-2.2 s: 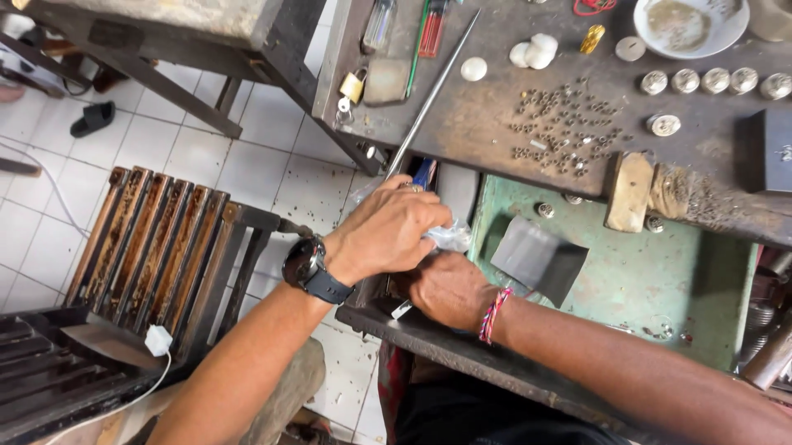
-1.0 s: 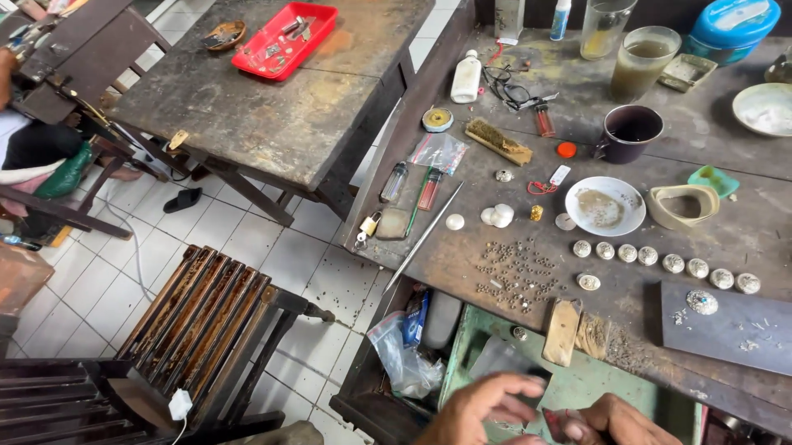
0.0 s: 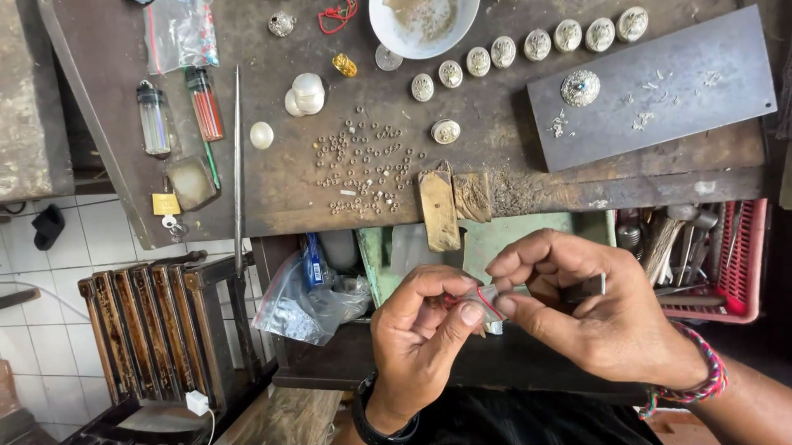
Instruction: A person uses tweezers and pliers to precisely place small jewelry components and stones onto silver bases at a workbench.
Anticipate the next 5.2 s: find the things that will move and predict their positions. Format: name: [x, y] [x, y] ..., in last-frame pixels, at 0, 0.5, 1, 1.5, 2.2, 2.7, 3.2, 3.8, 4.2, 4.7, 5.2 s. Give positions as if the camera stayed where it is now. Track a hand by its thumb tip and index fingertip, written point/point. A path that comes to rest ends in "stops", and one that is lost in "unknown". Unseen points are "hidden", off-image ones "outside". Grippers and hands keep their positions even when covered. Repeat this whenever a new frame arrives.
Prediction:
small zip bag of red stones: [480, 300] [459, 290] [464, 284] [456, 287] [462, 316] [439, 316] [445, 321] stops
metal tweezers: [600, 286] [547, 290] [541, 289] [523, 302] [536, 321] [551, 285] [544, 332] [516, 336] [520, 328] [516, 327] [514, 330]
left hand: [471, 307]/[470, 290] [452, 321]/[432, 312] [453, 310]/[433, 310] [454, 307]/[438, 308] [481, 321]/[459, 291] [466, 330]/[449, 285] [473, 347]/[461, 287] [479, 343]/[464, 287] stops
right hand: [498, 304]/[497, 277] [467, 316]/[479, 282] [467, 304]/[484, 274] [464, 300]/[482, 287] [476, 316]/[499, 300] [555, 300]/[522, 278] [533, 341]/[518, 323] [490, 338]/[486, 325] [493, 334]/[492, 319] [488, 335]/[487, 322] [486, 334]/[482, 325]

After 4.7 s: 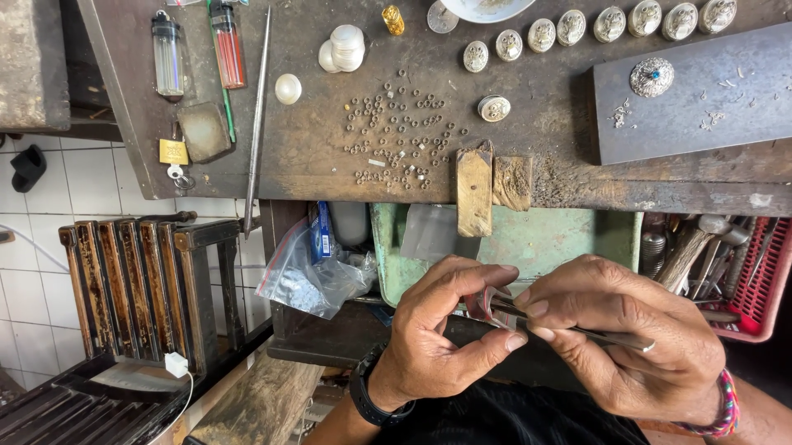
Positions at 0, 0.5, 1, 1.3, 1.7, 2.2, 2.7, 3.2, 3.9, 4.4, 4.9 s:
small zip bag of red stones: [490, 307] [491, 305] [481, 292] [488, 285] [484, 286] [474, 290] [482, 295] [486, 296] [484, 295] [467, 289] [299, 221]
metal tweezers: [575, 324] [570, 326] [594, 334] [648, 223] [640, 202] [605, 303] [579, 303] [568, 302] [577, 306] [655, 262] [678, 217]
tiny red stone: hidden hidden [488, 299] [559, 178] [554, 155] stops
tiny red stone: hidden hidden hidden hidden hidden hidden hidden hidden hidden [529, 253] [551, 202]
left hand: [520, 334]/[509, 271] [520, 333]/[509, 272] [508, 318]/[496, 262] [511, 309]/[500, 262] [511, 308]/[498, 259] [511, 311]/[495, 259] [461, 293]/[484, 255] [464, 292]/[484, 260] [462, 290]/[482, 258] [457, 287]/[468, 255] [314, 216]/[295, 190]
right hand: [540, 329]/[542, 315] [537, 328]/[534, 317] [566, 337]/[572, 323] [624, 212]/[637, 218] [618, 186]/[635, 183] [582, 314]/[597, 297] [543, 309]/[555, 294] [533, 309]/[544, 294] [545, 312]/[555, 299] [623, 280]/[676, 305] [643, 221]/[680, 213]

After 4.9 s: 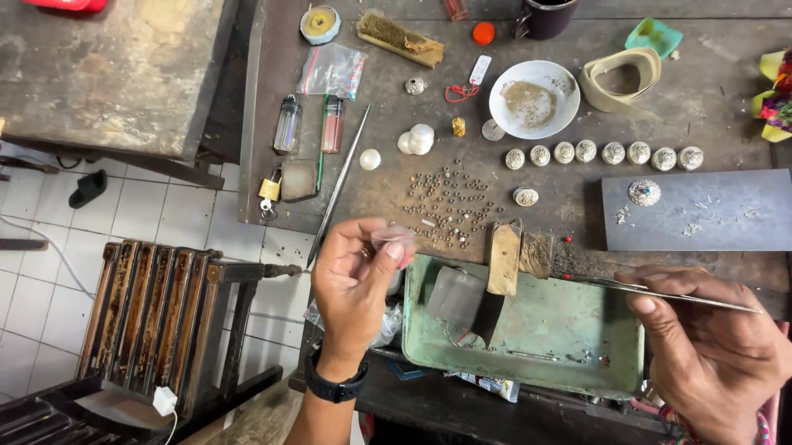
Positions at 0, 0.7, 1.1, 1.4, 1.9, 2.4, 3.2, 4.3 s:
small zip bag of red stones: [395, 245] [445, 310] [506, 344] [524, 342] [519, 355] [348, 190] [323, 181] [323, 181]
metal tweezers: [663, 294] [643, 278] [709, 321] [607, 340] [609, 347] [653, 317] [573, 245] hidden
tiny red stone: [567, 276] [579, 250] [574, 252] [571, 253] [571, 253] hidden hidden hidden
left hand: [396, 248]/[384, 228] [467, 317]/[459, 305] [536, 347]/[525, 344] [536, 348]/[531, 341] [517, 342]/[504, 333] [347, 184]/[340, 172] [493, 259]/[483, 249] [519, 316]/[528, 319]
right hand: [637, 294]/[665, 291] [621, 269]/[636, 268] [694, 329]/[662, 333] [544, 348]/[564, 354] [548, 343]/[597, 369] [596, 308]/[637, 334] [585, 253]/[583, 262] [601, 354]/[588, 354]

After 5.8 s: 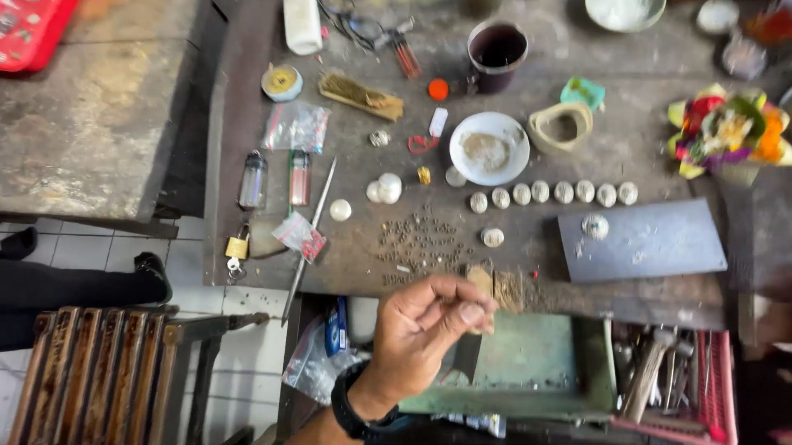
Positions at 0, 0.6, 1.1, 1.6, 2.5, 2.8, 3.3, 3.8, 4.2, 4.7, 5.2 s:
left hand: [478, 311]/[483, 303] [487, 326]/[488, 315] [496, 332]/[494, 322] [495, 331]/[495, 324] [498, 331]/[499, 325] [498, 330]/[498, 325] [501, 334]/[499, 325] [494, 332]/[499, 328] [499, 328]/[503, 325] stops
right hand: [684, 357]/[628, 318] [528, 377]/[538, 370] [529, 375]/[539, 366] [526, 377]/[544, 373] [521, 376]/[550, 378] [522, 377]/[544, 378] [522, 383]/[546, 392] [531, 379]/[552, 393] [523, 379]/[541, 376] [523, 377]/[542, 373] [523, 376]/[546, 378]

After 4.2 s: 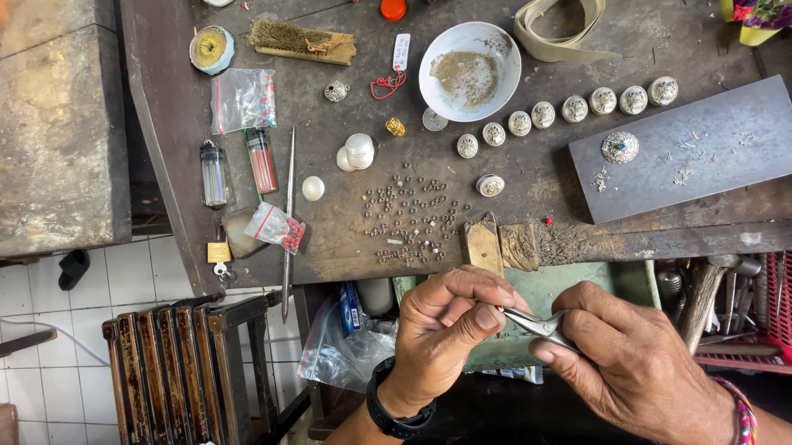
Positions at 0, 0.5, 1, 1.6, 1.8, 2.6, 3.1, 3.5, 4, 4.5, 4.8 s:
left hand: [498, 311]/[504, 304] [498, 309]/[511, 302] [501, 310]/[510, 305] [504, 312]/[508, 304] [504, 316]/[509, 309] [503, 307]/[519, 299] [504, 307]/[516, 300] [504, 303]/[520, 298] [505, 307]/[512, 301] [500, 301]/[520, 296] [502, 301]/[517, 297]
right hand: [543, 350]/[566, 341] [543, 348]/[566, 337] [543, 345]/[571, 343] [543, 346]/[575, 344] [542, 354]/[569, 351] [543, 343]/[573, 336] [541, 342]/[578, 338] [545, 340]/[583, 340] [543, 348]/[576, 345] [543, 338]/[579, 334] [543, 339]/[574, 334]

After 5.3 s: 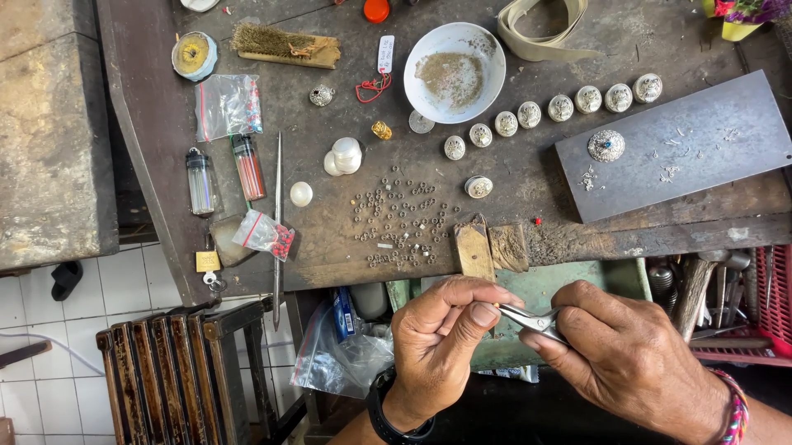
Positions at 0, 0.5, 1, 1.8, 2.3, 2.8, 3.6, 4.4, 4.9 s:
right hand: [532, 340]/[566, 335] [531, 341]/[564, 335] [533, 340]/[566, 337] [533, 343]/[564, 338] [534, 345]/[565, 343] [535, 350]/[567, 356] [531, 333]/[568, 331] [533, 338]/[569, 343] [529, 343]/[566, 342]

